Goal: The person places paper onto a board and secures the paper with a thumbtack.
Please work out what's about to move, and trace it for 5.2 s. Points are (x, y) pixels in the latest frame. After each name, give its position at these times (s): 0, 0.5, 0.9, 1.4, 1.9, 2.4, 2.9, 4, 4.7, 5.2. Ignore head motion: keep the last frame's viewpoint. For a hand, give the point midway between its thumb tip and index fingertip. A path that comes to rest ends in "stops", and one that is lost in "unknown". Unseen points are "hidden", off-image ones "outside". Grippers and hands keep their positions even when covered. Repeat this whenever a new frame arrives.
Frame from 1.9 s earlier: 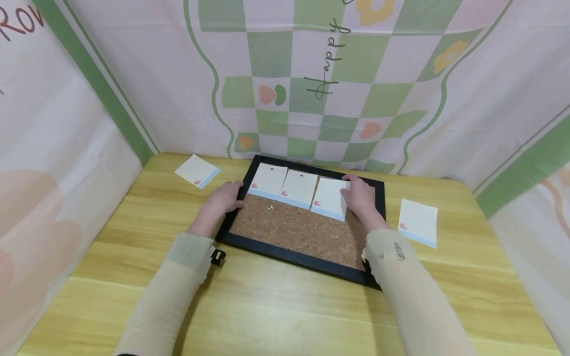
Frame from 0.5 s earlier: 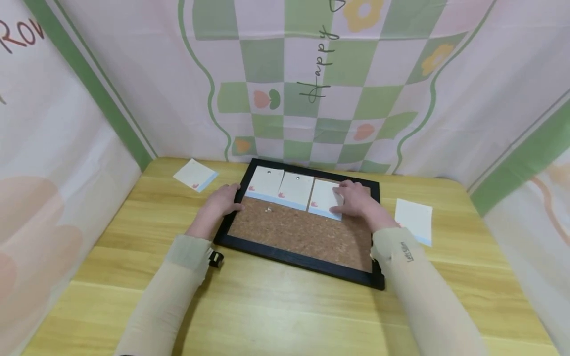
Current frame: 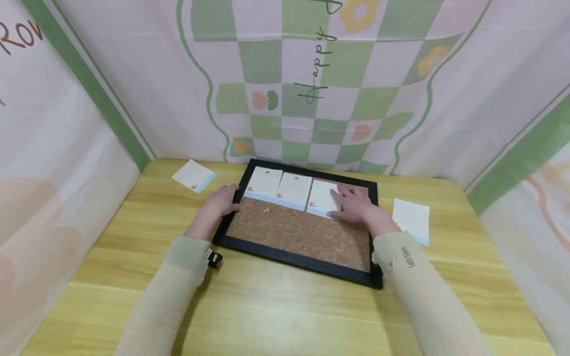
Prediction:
left hand: (252, 196) (252, 196) (252, 196) (251, 196) (252, 195) (242, 187) (222, 191) (214, 210) stops

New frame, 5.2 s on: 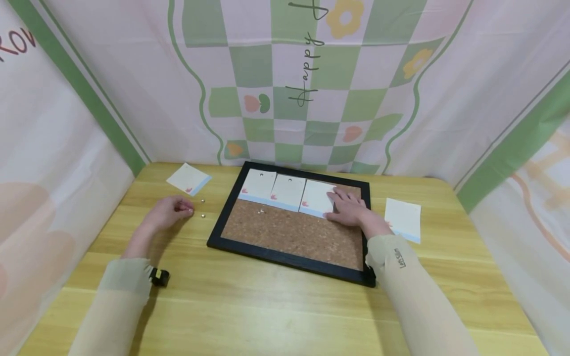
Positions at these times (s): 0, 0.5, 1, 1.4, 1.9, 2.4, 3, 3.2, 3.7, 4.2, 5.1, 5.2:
small metal thumbtack: (193, 211) (198, 209) (203, 207) (215, 204) (242, 198) (274, 196) (299, 201) (307, 199) (316, 193) (322, 188) hidden hidden
left hand: (205, 211) (209, 209) (214, 212) (226, 207) (254, 199) (286, 196) (312, 202) (320, 198) (328, 193) (333, 188) stops

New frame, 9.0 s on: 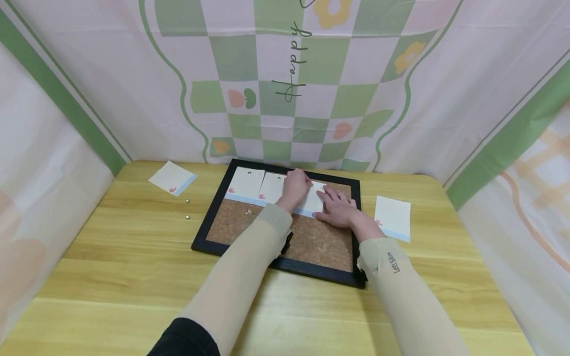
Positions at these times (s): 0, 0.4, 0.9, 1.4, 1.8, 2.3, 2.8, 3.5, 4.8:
left hand: (322, 182) (322, 183) (322, 185) (317, 184) (301, 183) (269, 193) (239, 205) (228, 207) (228, 209)
right hand: (327, 201) (327, 201) (327, 201) (329, 203) (329, 203) (331, 203) (336, 207) (369, 197) (416, 208)

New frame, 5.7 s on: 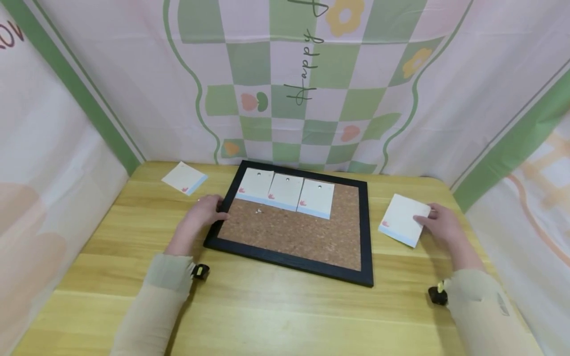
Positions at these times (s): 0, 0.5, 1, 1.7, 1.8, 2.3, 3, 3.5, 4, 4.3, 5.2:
white note paper with blue edge: (404, 220) (396, 217) (366, 222) (340, 233) (338, 233) (331, 237) (325, 240) stops
right hand: (433, 210) (422, 211) (390, 211) (361, 215) (359, 216) (353, 221) (346, 228) (345, 230) (344, 239) (344, 244) (344, 244)

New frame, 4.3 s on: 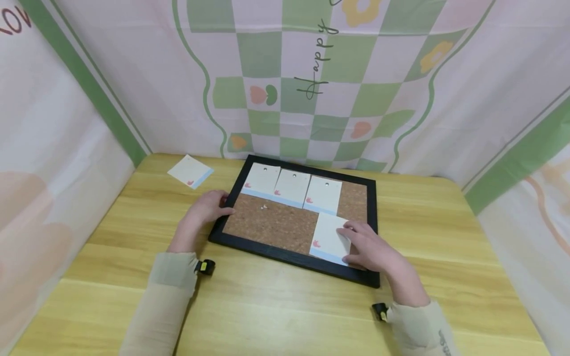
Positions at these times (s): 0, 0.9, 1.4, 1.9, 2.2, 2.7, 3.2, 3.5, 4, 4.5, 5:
small metal thumbtack: hidden (205, 209) (205, 209) (207, 209) (207, 208) (209, 205) (208, 199) (212, 195) (227, 200) (246, 208) (275, 212)
left hand: (243, 203) (218, 195) (217, 209) (218, 209) (219, 209) (220, 207) (220, 199) (225, 196) (239, 199) (257, 211) (286, 214)

